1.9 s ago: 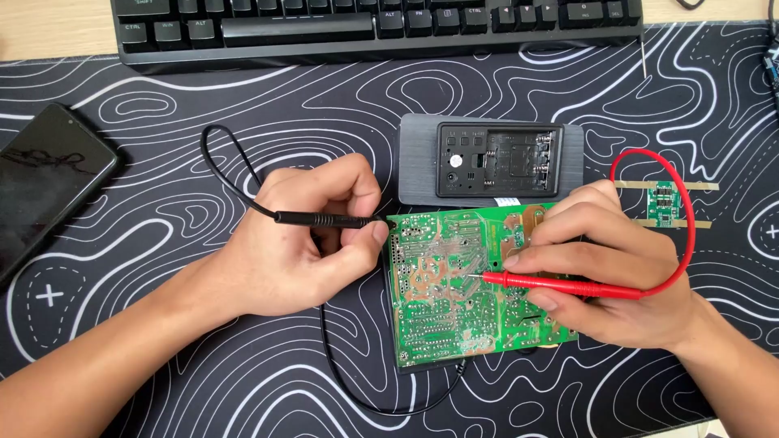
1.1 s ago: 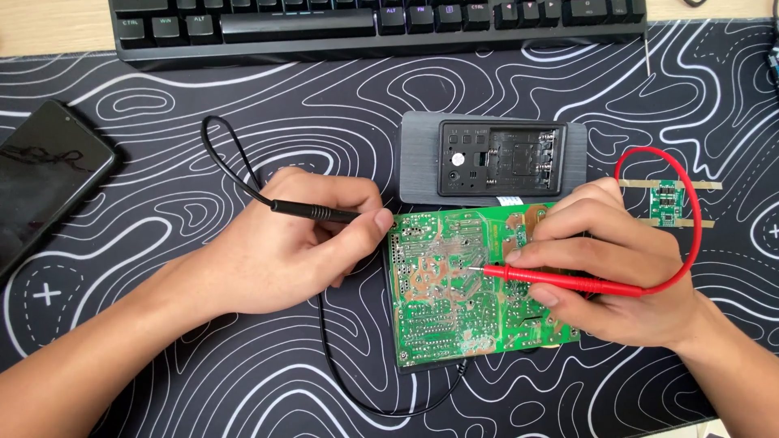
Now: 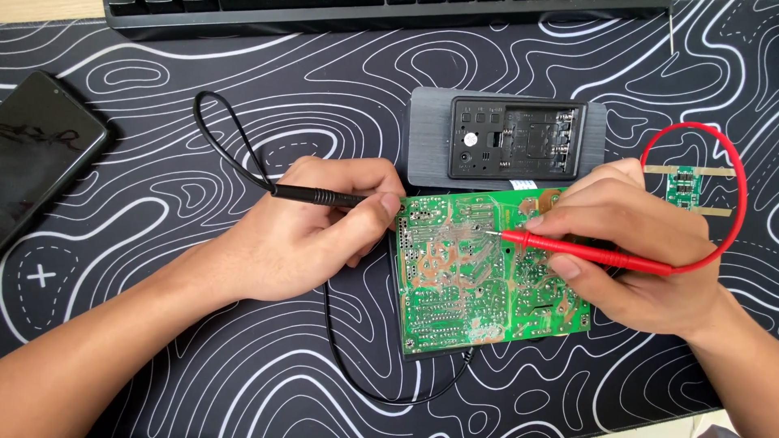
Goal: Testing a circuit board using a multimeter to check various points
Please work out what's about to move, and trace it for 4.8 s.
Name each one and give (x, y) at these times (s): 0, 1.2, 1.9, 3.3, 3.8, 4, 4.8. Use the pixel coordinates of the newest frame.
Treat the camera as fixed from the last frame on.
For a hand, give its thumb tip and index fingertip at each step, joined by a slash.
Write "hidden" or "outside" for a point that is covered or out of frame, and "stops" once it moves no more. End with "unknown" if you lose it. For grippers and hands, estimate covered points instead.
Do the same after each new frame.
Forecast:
red multimeter probe: (584, 252) (586, 287) (551, 301) (542, 309) (533, 315) (530, 316) (683, 223)
black multimeter probe: (326, 197) (324, 200) (324, 201) (320, 213) (315, 214) stops
left hand: (387, 205)/(377, 236) (393, 201)/(374, 235) (394, 200)/(372, 235) (385, 215)/(355, 240) (380, 219)/(347, 239) (380, 218)/(347, 238) (385, 218)/(356, 245)
right hand: (551, 257)/(539, 234) (553, 277)/(539, 259) (536, 283)/(550, 271) (533, 282)/(540, 281) (531, 288)/(538, 292) (529, 290)/(533, 294) (703, 210)/(660, 219)

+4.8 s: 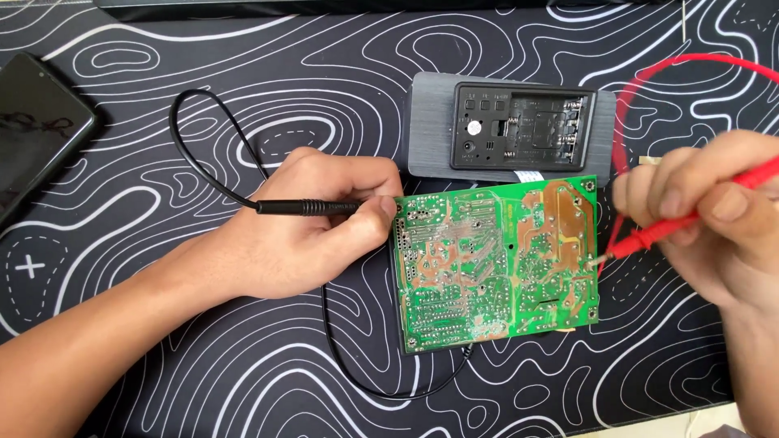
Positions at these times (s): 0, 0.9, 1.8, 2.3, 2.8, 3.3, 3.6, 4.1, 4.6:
red multimeter probe: (694, 214) (611, 222) (591, 259) (594, 259) (602, 258) (606, 241) (605, 237) (606, 245) (607, 248)
right hand: (716, 201)/(669, 210) (576, 224)/(586, 212) (541, 278)/(533, 257) (528, 272)/(530, 257) (533, 269)/(530, 254) (537, 246)/(535, 237) (537, 241)/(535, 230) (542, 251)/(539, 243) (540, 254)/(542, 246)

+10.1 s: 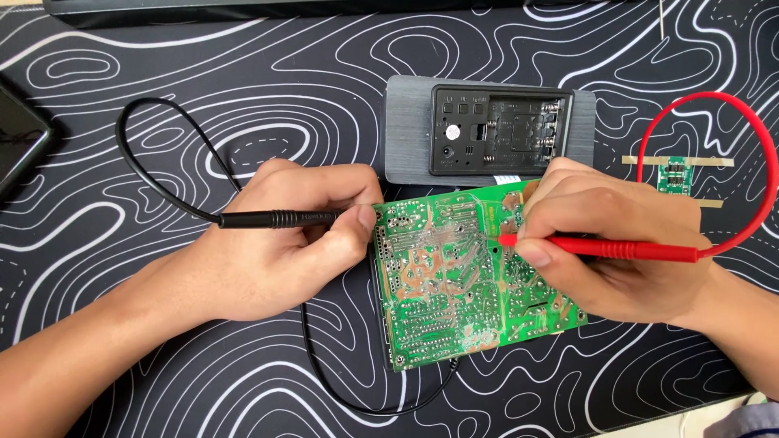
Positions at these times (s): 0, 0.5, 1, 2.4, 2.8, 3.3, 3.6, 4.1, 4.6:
red multimeter probe: (596, 248) (592, 266) (579, 279) (568, 276) (577, 270) stops
right hand: (529, 248)/(524, 249) (527, 262)/(526, 271) (515, 275)/(508, 268) (506, 276)/(506, 261) (518, 263)/(513, 255) (517, 266)/(512, 259) (520, 259)/(521, 250) stops

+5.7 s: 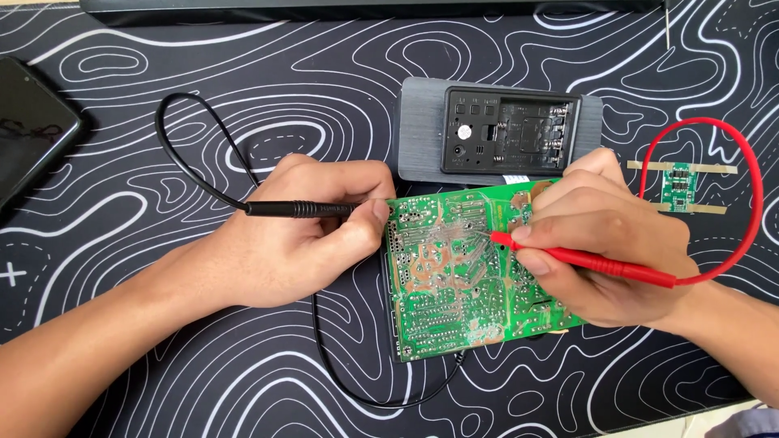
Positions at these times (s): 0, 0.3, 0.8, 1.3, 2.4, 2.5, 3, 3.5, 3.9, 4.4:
red multimeter probe: (581, 259) (577, 260) (583, 256) (572, 264) (572, 256) (572, 255) (573, 255) (572, 256) (568, 260) (547, 260)
right hand: (526, 251)/(520, 243) (525, 252)/(517, 242) (528, 247)/(526, 238) (522, 258)/(511, 249) (536, 252)/(515, 239) (536, 250)/(515, 238) (538, 252)/(518, 237) (537, 253)/(518, 241) (532, 262)/(531, 259) (520, 261)/(500, 247)

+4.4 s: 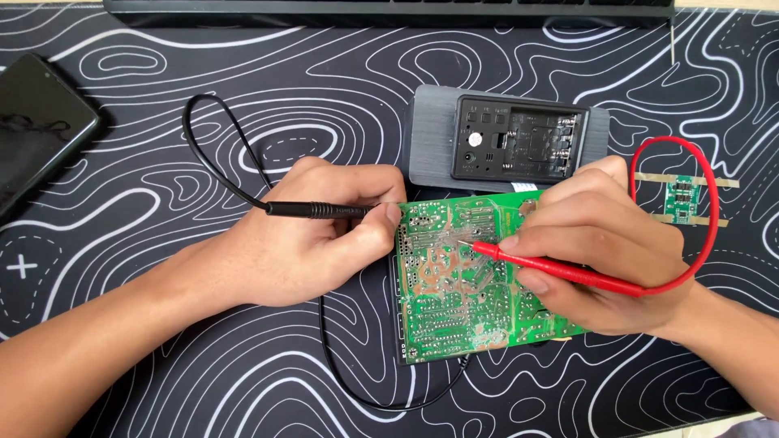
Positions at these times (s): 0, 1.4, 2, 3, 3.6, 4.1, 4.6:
right hand: (528, 267)/(508, 253) (537, 271)/(511, 254) (535, 266)/(507, 248) (536, 275)/(508, 257) (536, 269)/(505, 251) (535, 273)/(506, 255) (539, 281)/(510, 262)

